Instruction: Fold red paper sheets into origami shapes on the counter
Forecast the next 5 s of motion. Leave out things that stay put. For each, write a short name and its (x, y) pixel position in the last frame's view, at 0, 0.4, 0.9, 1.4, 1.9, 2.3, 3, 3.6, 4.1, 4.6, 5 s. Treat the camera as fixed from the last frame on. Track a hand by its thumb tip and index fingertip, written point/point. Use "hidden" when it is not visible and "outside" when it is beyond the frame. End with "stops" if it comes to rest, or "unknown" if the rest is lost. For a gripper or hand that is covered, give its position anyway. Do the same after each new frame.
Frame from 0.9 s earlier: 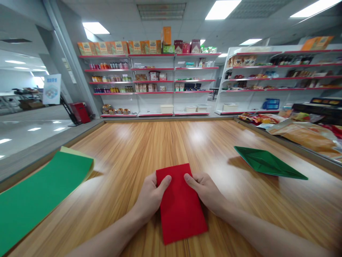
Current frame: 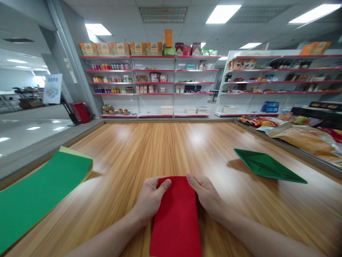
folded red paper sheet: (176, 213) (174, 213) (172, 214) (173, 207) (172, 193) (171, 186) (168, 182) (164, 180) (164, 180) (167, 180) (174, 190)
left hand: (173, 180)/(178, 186) (171, 177)/(175, 188) (167, 175)/(169, 186) (164, 173)/(168, 178) (165, 173)/(170, 174) (166, 175)/(170, 175) (163, 172)/(166, 171) (161, 171)/(164, 171) (160, 170)/(163, 171) (162, 170)/(167, 171) (169, 179)/(174, 178)
right hand: (188, 175)/(186, 195) (187, 178)/(185, 199) (183, 181)/(183, 200) (184, 183)/(182, 205) (183, 181)/(190, 202) (180, 186)/(190, 205) (178, 190)/(182, 207) (177, 192)/(185, 212) (177, 194)/(191, 219) (181, 193)/(198, 220) (184, 185)/(184, 204)

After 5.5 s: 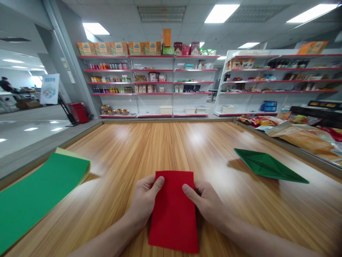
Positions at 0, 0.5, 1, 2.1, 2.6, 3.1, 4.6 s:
folded red paper sheet: (174, 209) (176, 215) (174, 218) (176, 218) (173, 217) (171, 215) (169, 194)
left hand: (165, 178)/(170, 177) (165, 177)/(168, 189) (166, 179)/(169, 190) (171, 184)/(174, 191) (169, 182)/(171, 190) (166, 180)/(169, 187) (162, 174)/(167, 175)
right hand: (183, 186)/(180, 197) (182, 188)/(179, 201) (186, 182)/(188, 203) (185, 183)/(187, 197) (182, 187)/(181, 202) (182, 189)/(188, 210) (179, 200)/(192, 226)

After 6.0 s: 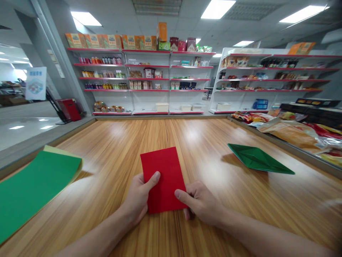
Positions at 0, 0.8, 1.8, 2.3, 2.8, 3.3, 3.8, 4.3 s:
folded red paper sheet: (164, 180) (167, 197) (169, 211) (167, 217) stops
left hand: (162, 173)/(166, 173) (162, 178)/(168, 179) (170, 184)/(173, 186) (168, 182)/(172, 186) (162, 174)/(168, 190) (166, 180)/(169, 189) (165, 179)/(171, 185) (164, 179)/(168, 189)
right hand: (175, 192)/(186, 220) (178, 188)/(188, 208) (184, 184)/(190, 195) (184, 180)/(187, 196) (181, 187)/(186, 204) (184, 181)/(189, 201) (184, 183)/(189, 201) (185, 184)/(189, 202)

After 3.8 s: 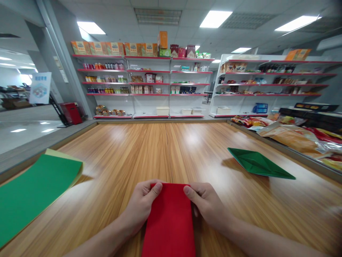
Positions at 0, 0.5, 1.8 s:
folded red paper sheet: (169, 221) (168, 222) (167, 209)
left hand: (164, 183)/(170, 190) (164, 183)/(167, 194) (160, 177)/(166, 181)
right hand: (183, 187)/(188, 206) (184, 188)/(188, 207) (184, 193)/(181, 206)

